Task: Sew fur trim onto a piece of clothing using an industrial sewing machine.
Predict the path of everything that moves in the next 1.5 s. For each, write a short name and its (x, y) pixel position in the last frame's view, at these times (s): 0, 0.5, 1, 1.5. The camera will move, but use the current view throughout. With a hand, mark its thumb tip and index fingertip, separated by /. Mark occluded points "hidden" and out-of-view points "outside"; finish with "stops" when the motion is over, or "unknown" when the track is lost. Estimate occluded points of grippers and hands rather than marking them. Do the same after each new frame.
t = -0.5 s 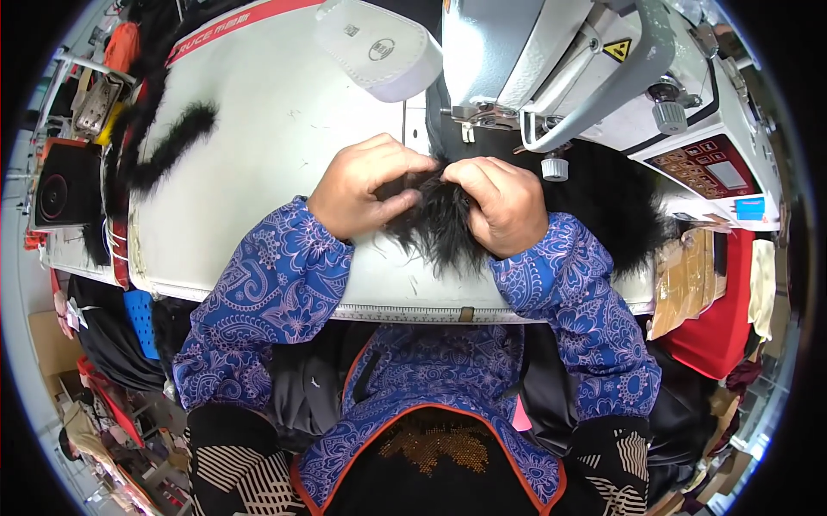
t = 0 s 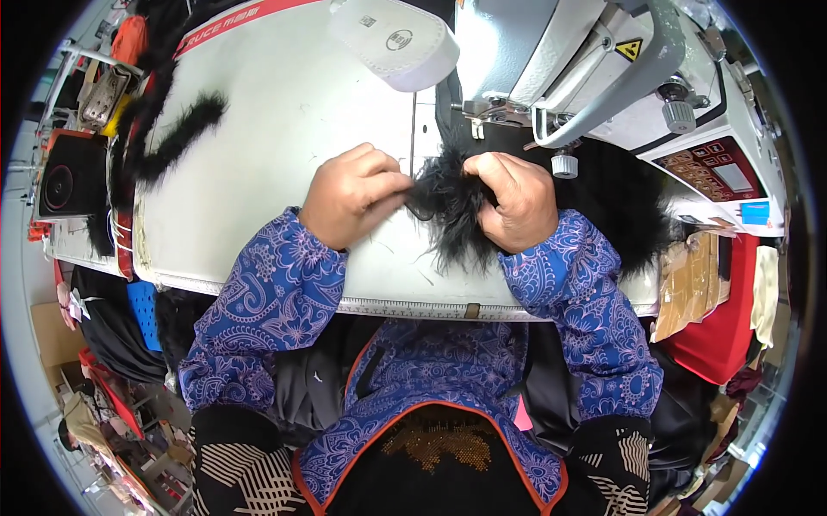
black fur trim: (452, 206) (453, 209) (453, 209) (447, 224)
left hand: (401, 203)/(408, 186) (434, 160)/(436, 140) (446, 166)/(445, 149) (416, 185)/(426, 176)
right hand: (487, 191)/(472, 169) (484, 194)/(466, 177) (479, 195)/(463, 177) (461, 191)/(464, 183)

